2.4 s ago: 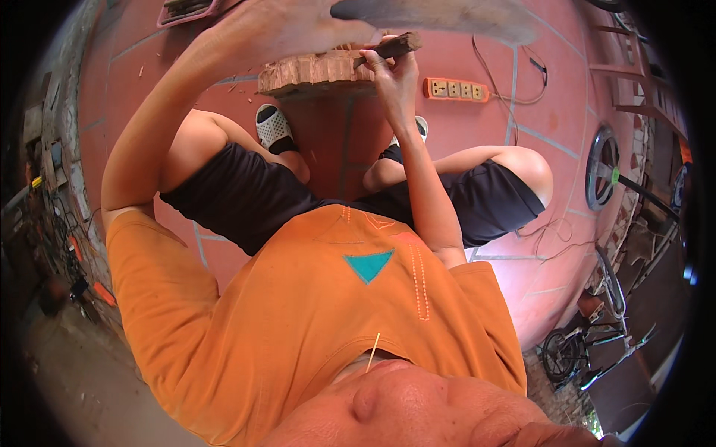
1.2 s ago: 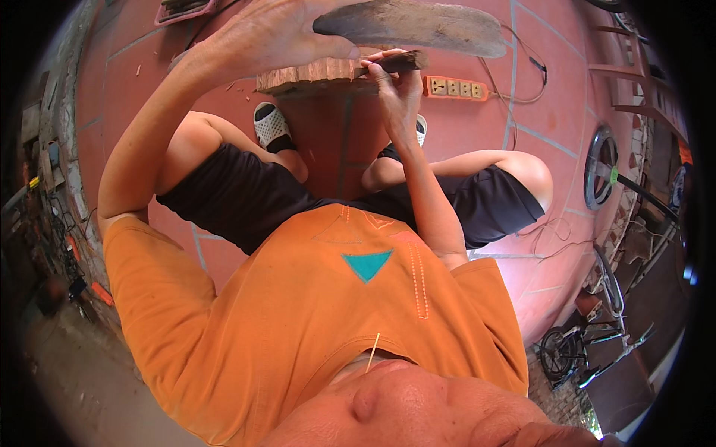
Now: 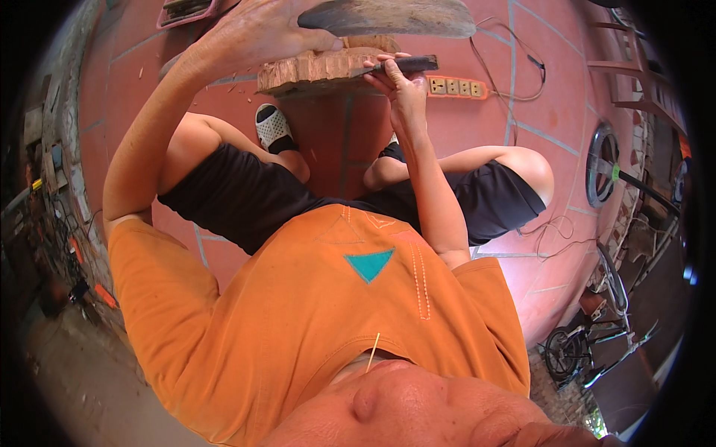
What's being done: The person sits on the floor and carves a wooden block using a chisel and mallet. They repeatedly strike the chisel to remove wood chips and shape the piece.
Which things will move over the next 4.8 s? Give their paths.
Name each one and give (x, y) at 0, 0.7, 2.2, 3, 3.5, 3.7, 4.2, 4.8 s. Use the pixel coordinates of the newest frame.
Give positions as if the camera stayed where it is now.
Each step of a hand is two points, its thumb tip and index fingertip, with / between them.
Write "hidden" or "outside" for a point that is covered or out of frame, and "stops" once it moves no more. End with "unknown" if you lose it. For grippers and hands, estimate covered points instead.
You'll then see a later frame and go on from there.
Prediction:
long wooden mallet club: (324, 19) (340, 16) (331, 9) (339, 10) (345, 6) (334, 24) (332, 22) (322, 10)
dark-handled chisel: (403, 65) (393, 58) (396, 50) (384, 44) (384, 41) (380, 47) (393, 48) (393, 51)
left hand: (335, 44)/outside (359, 47)/outside (344, 33)/outside (358, 35)/outside (367, 37)/outside (332, 45)/outside (341, 39)/outside (328, 38)/outside
right hand: (385, 60)/(392, 52) (370, 58)/(380, 50) (378, 48)/(388, 38) (358, 49)/(372, 35) (357, 48)/(372, 43) (361, 50)/(371, 43) (371, 47)/(380, 38) (373, 52)/(383, 40)

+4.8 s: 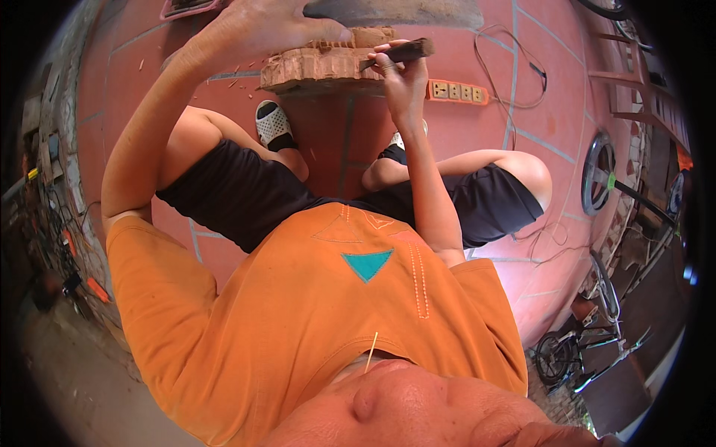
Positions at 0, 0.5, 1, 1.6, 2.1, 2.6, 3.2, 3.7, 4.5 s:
long wooden mallet club: (333, 9) (342, 32) (333, 20) (326, 10) (336, 18) (343, 49) (338, 34) (255, 52) (255, 82)
dark-handled chisel: (398, 54) (390, 57) (396, 56) (417, 62) (401, 61) (389, 70) (407, 65) (392, 58) (386, 71)
left hand: (338, 38)/outside (360, 57)/outside (344, 38)/outside (326, 30)/outside (350, 46)/outside (351, 67)/(398, 18) (356, 59)/(375, 3) (326, 9)/outside (265, 98)/(255, 61)
right hand: (378, 53)/(389, 42) (368, 59)/(380, 50) (375, 57)/(388, 45) (397, 57)/(410, 47) (380, 62)/(389, 52) (371, 66)/(386, 55) (391, 60)/(400, 52) (369, 60)/(381, 51) (360, 77)/(371, 64)

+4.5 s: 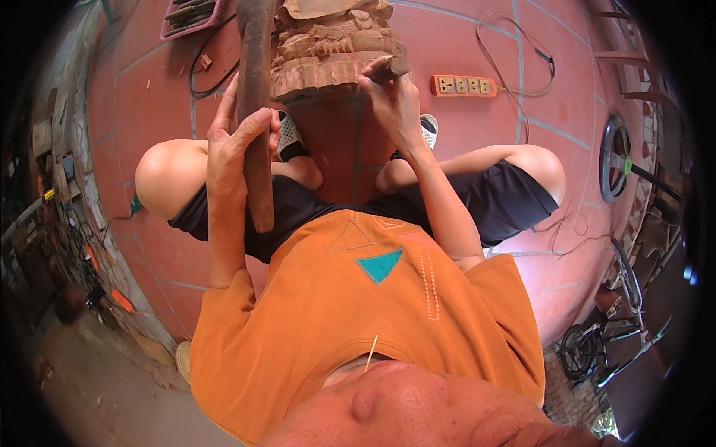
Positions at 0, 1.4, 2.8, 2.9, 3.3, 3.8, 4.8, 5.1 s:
long wooden mallet club: (255, 95) (270, 116) (287, 107) (284, 108) (288, 109) (281, 108) (284, 100) (250, 100)
dark-handled chisel: (386, 72) (323, 49) (325, 57) (322, 55) (327, 60) (326, 54) (326, 45) (324, 45)
left hand: (265, 109)/(255, 74) (290, 130)/(278, 105) (306, 130)/(270, 87) (303, 129)/(268, 89) (301, 129)/(266, 87) (304, 129)/(272, 87) (303, 115)/(268, 75) (286, 109)/(243, 76)
right hand: (361, 79)/(371, 66) (331, 69)/(316, 34) (329, 74)/(318, 43) (328, 74)/(318, 43) (330, 76)/(316, 47) (334, 70)/(323, 41) (329, 63)/(320, 33) (332, 58)/(322, 36)

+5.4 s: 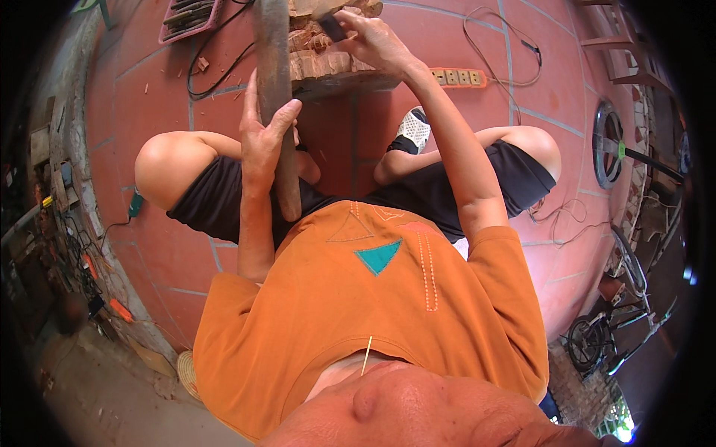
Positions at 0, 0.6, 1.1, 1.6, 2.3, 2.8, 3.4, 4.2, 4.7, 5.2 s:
long wooden mallet club: (275, 89) (247, 58) (268, 59) (322, 35) (318, 17) (323, 22) (330, 33) (324, 22) (325, 44) (326, 38)
dark-handled chisel: (333, 29) (380, 31) (381, 37) (377, 49) (390, 46) (385, 51) (386, 52) (391, 56) (382, 60) (392, 56)
left hand: (297, 101)/(264, 69) (268, 71)/outside (321, 21)/outside (343, 55)/(355, 0) (336, 39)/outside (350, 45)/outside (354, 58)/(365, 3) (347, 50)/outside (334, 57)/(367, 4) (344, 53)/(361, 2)
right hand: (333, 46)/(329, 24) (361, 41)/(367, 27) (359, 46)/(367, 32) (358, 49)/(369, 40) (369, 48)/(376, 39) (361, 55)/(370, 46) (364, 52)/(373, 43) (367, 60)/(377, 50) (363, 61)/(371, 54) (368, 57)/(377, 47)

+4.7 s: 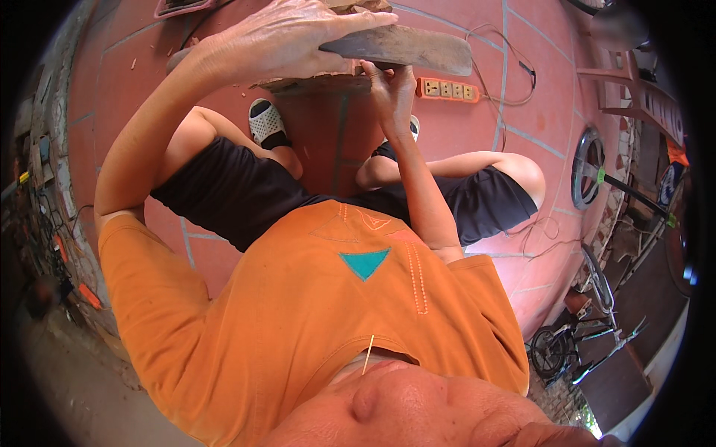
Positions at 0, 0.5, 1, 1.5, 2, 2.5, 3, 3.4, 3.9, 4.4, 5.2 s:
long wooden mallet club: (339, 46) (341, 39) (328, 20) (336, 21) (339, 23) (306, 16) (307, 11) (309, 10) (310, 10) outside (292, 13)
dark-handled chisel: (385, 67) (395, 64) (403, 65) (375, 55) (374, 57) (401, 63) (384, 72) (381, 61) (376, 72) (426, 62) (424, 58)
left hand: (347, 62)/(391, 12) (357, 59)/(383, 8) (360, 48)/outside (366, 54)/outside (363, 57)/outside (298, 38)/outside (309, 28)/outside (310, 30)/outside (308, 30)/outside (336, 16)/outside outside
right hand: (365, 65)/(375, 60) (371, 61)/(382, 53) (376, 63)/(388, 55) (354, 61)/(369, 50) (354, 62)/(368, 50) (376, 66)/(386, 56) (365, 80)/(374, 66) (350, 65)/(362, 54) (352, 78)/(365, 65) (413, 56)/(426, 50) (416, 50)/(424, 46)

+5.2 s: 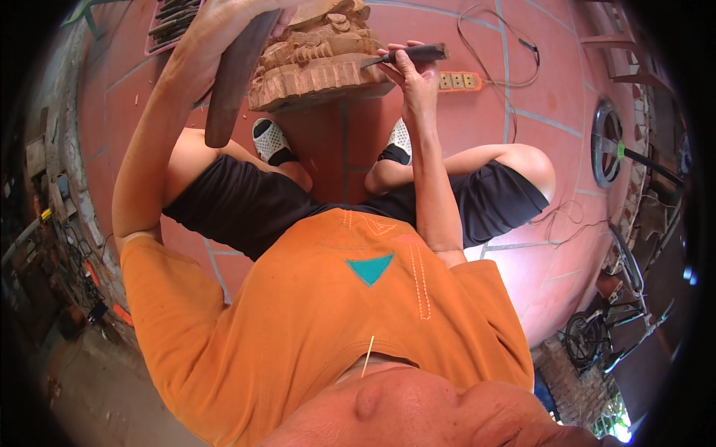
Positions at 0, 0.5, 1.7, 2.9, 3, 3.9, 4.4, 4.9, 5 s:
long wooden mallet club: (246, 50) (195, 47) (272, 109) (262, 101) (276, 103) (276, 106) (273, 110) (263, 112) (261, 111)
dark-handled chisel: (408, 55) (343, 24) (321, 35) (312, 49) (311, 52) (310, 53) (311, 50) (333, 35) (333, 35)
left hand: outside outside (297, 122)/(280, 102) (281, 114)/(245, 80) (289, 117)/(255, 80) (290, 117)/(257, 82) (292, 118)/(268, 86) (283, 120)/(257, 87) (284, 121)/(255, 87)
right hand: (398, 49)/(407, 41) (340, 42)/(344, 12) (326, 52)/(314, 24) (317, 70)/(306, 41) (315, 72)/(304, 45) (313, 71)/(302, 43) (317, 66)/(308, 38) (332, 53)/(328, 24) (332, 54)/(327, 25)

